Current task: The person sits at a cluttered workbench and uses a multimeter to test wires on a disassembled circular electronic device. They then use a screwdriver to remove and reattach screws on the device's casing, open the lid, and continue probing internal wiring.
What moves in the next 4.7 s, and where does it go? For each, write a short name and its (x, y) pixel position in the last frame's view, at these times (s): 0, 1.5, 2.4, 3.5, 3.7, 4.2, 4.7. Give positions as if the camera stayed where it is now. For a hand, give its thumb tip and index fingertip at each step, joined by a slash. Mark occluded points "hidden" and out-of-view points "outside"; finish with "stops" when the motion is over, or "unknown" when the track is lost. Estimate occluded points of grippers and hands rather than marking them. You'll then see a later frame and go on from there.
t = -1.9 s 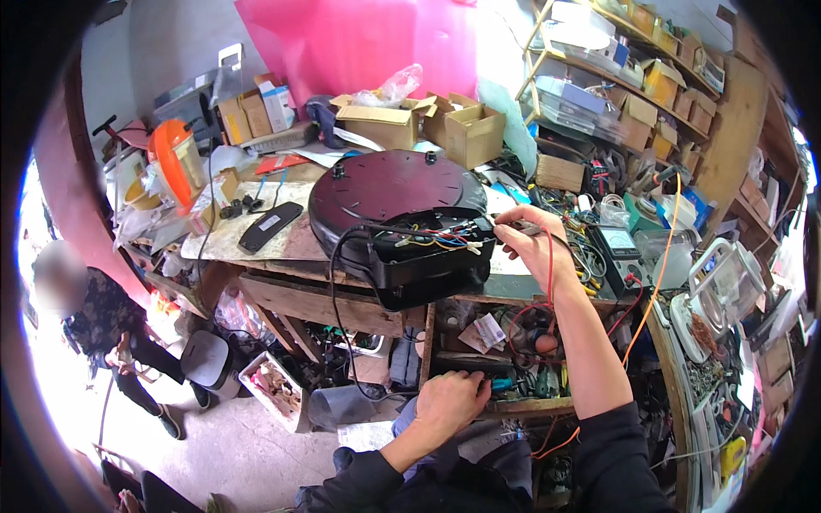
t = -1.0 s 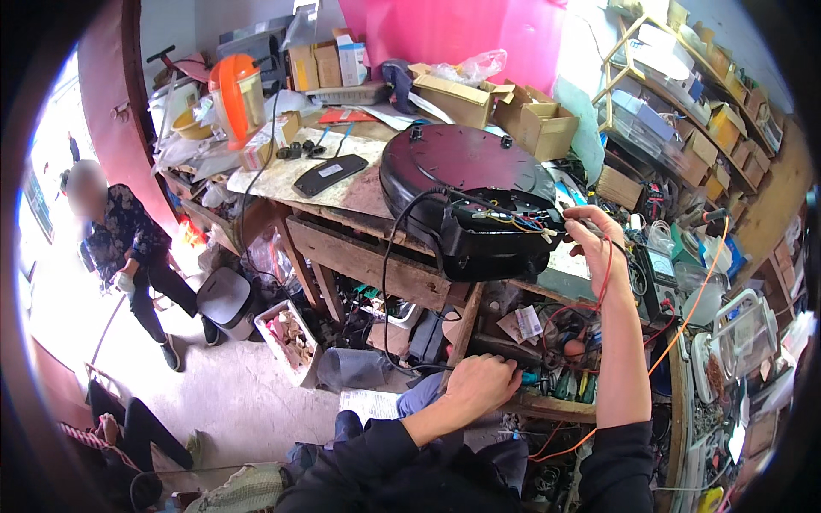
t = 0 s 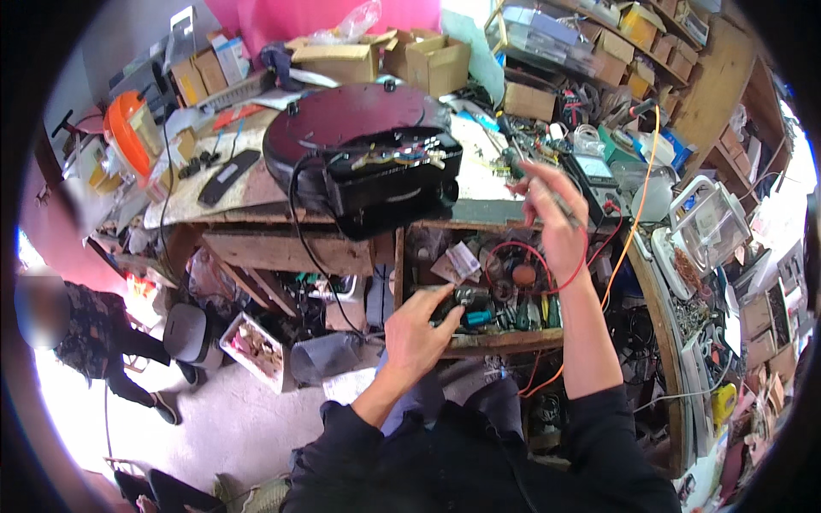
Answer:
pair of multimeter probes with leads: (554, 199) (501, 279) (488, 294) (480, 286) (483, 288) (476, 295) (467, 298)
black power plug with cord: (464, 296) (450, 295) (449, 318) (436, 309) stops
left hand: (460, 310)/(451, 288) (451, 313)/(444, 287) (466, 321)/(455, 309) (448, 312)/(440, 298) stops
right hand: (536, 180)/(521, 163) (506, 257)/(498, 264) (509, 278)/(498, 280) (501, 274)/(487, 281) (508, 289)/(503, 303) (478, 162)/(465, 154) (444, 153)/(437, 151)

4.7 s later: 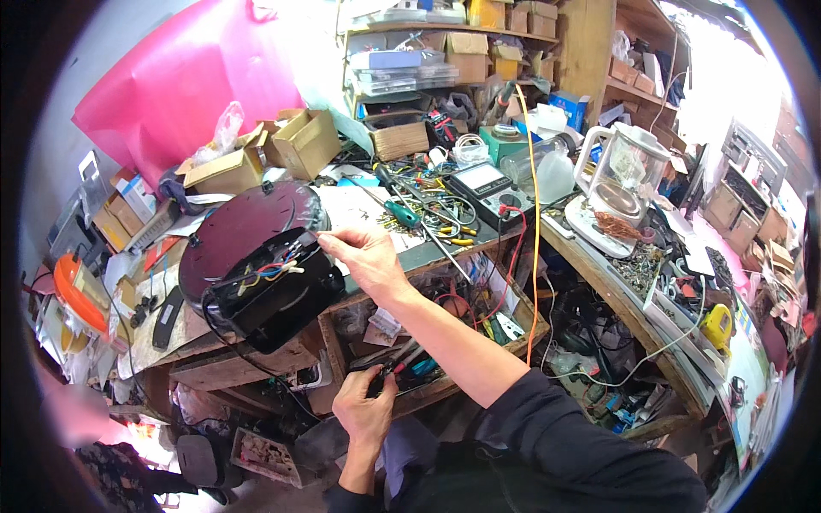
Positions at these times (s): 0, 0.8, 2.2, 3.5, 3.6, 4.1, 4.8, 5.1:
right hand: (321, 240)/(317, 239) (312, 256)/(313, 251) (343, 294)/(344, 291) (400, 373)/(388, 351) (383, 359)/(377, 340) (340, 248)/(335, 244) (320, 249)/(318, 241) (321, 246)/(323, 234)

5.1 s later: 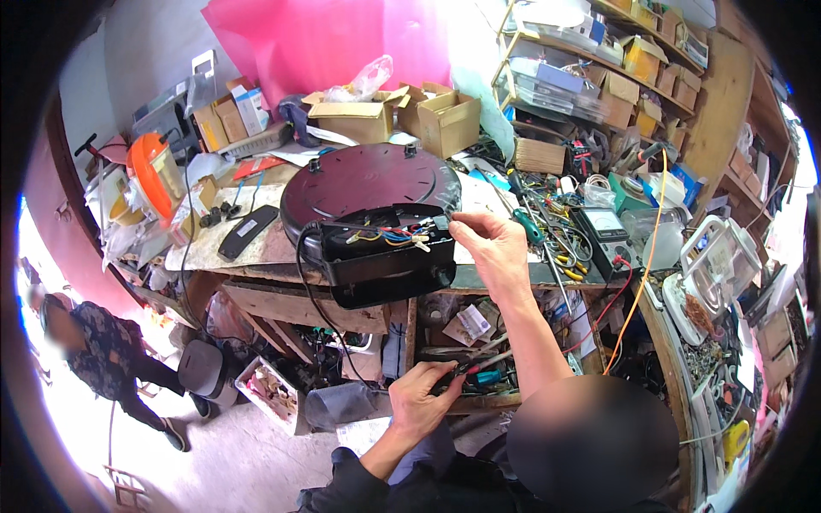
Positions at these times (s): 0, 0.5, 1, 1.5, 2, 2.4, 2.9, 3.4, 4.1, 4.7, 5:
left hand: (460, 377)/(452, 364) (461, 379)/(454, 364) (456, 378)/(448, 363) (454, 377)/(448, 362) (458, 376)/(451, 364) (458, 370)/(452, 352) (372, 433)/(366, 416) (385, 454)/(366, 441) (389, 459)/(369, 445) (371, 457)/(349, 446) (298, 391)/(281, 380)
right hand: (452, 227)/(454, 216) (451, 224)/(454, 209) (450, 226)/(455, 216) (447, 225)/(449, 225) (446, 225)/(446, 233) (472, 294)/(472, 288) (477, 341)/(478, 335) (439, 345)/(441, 345) (441, 357)/(444, 355) (441, 342)/(450, 342) (480, 297)/(486, 302)

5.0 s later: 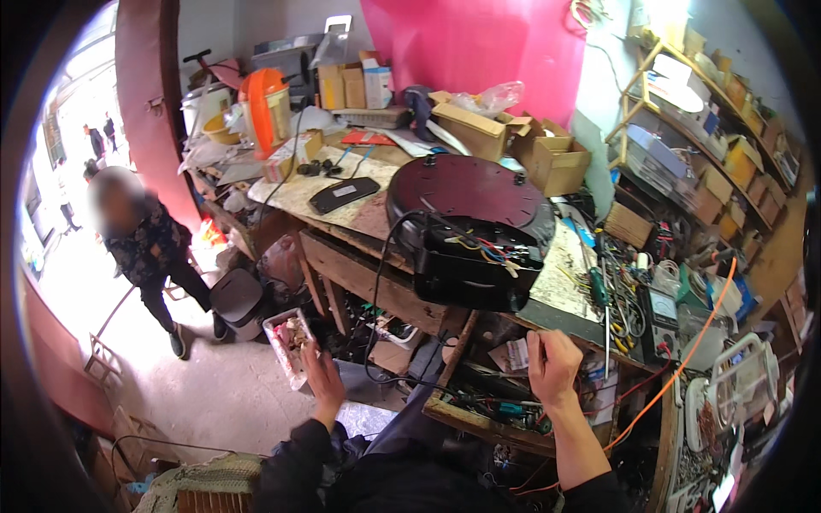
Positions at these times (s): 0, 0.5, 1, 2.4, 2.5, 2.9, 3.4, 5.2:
long screwdriver with dark handle: (605, 299) (605, 299) (602, 303) (619, 161) (607, 154) (593, 158) (571, 127) hidden
left hand: (325, 355)/(314, 340) (381, 182)/(389, 196) (408, 198)/(409, 204) (524, 374)/(531, 353) (515, 369)/(519, 349) (503, 364)/(507, 341) (507, 230)/(507, 202) (496, 247)/(494, 241)
right hand: (533, 333)/(536, 339) (606, 285)/(611, 293) (601, 282)/(611, 283) (632, 130)/(626, 136) (618, 127)/(611, 133) (607, 127)/(599, 133) (547, 119)/(557, 122) unknown

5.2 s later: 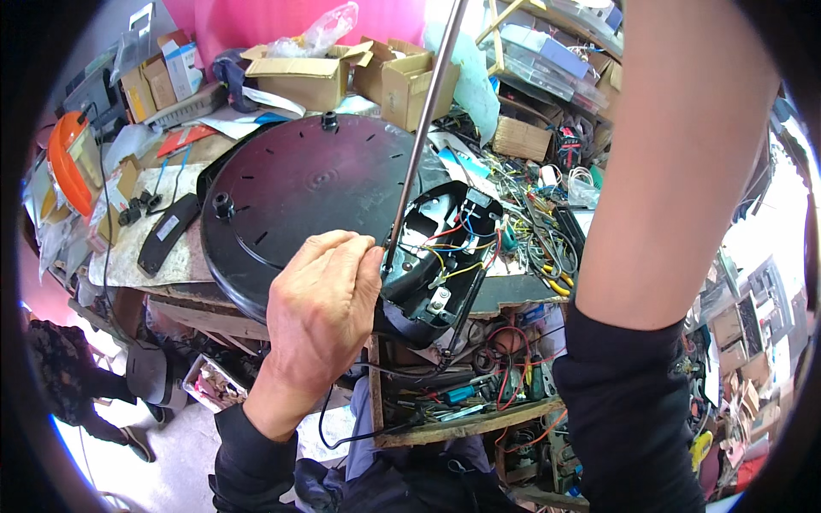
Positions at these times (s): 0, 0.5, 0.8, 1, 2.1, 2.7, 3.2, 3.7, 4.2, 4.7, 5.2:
long screwdriver with dark handle: hidden (439, 92) (463, 87) (426, 57) (446, 44) (445, 42) (424, 44) (470, 57) (494, 69) (601, 49) (626, 83)
left hand: (377, 253)/(371, 243) (379, 251)/(374, 242) (375, 247)/(370, 239) (375, 248)/(369, 240) (400, 214)/(389, 186) (417, 179)/(427, 152) (423, 193)/(386, 189) (393, 210)/(391, 181) (402, 217)/(402, 186) (299, 158)/(295, 144) (202, 214)/(207, 210)

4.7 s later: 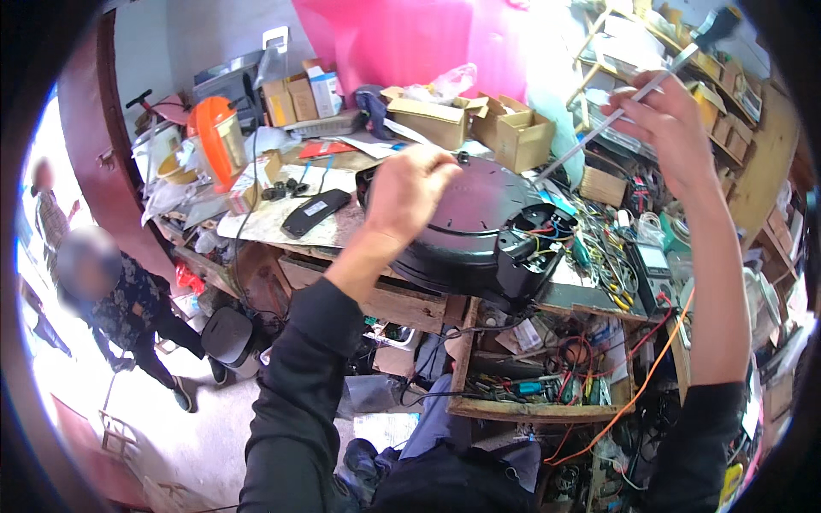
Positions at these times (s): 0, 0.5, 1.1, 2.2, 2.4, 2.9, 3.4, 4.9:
long screwdriver with dark handle: (626, 109) (648, 129) (613, 115) (575, 111) (571, 116) (560, 106) (565, 109) (577, 107)
left hand: (448, 171)/(445, 161) (342, 207)/(345, 206) (388, 229)/(387, 216) (390, 244)/(390, 227) (389, 245)/(389, 229) (383, 246)/(384, 231) (386, 247)/(390, 231) (390, 246)/(390, 228)
right hand: (627, 100)/(625, 83) (650, 127)/(646, 109) (603, 113)/(602, 109) (559, 82)/(562, 76) (568, 36)/(579, 46) outside outside (610, 20)/(613, 19)

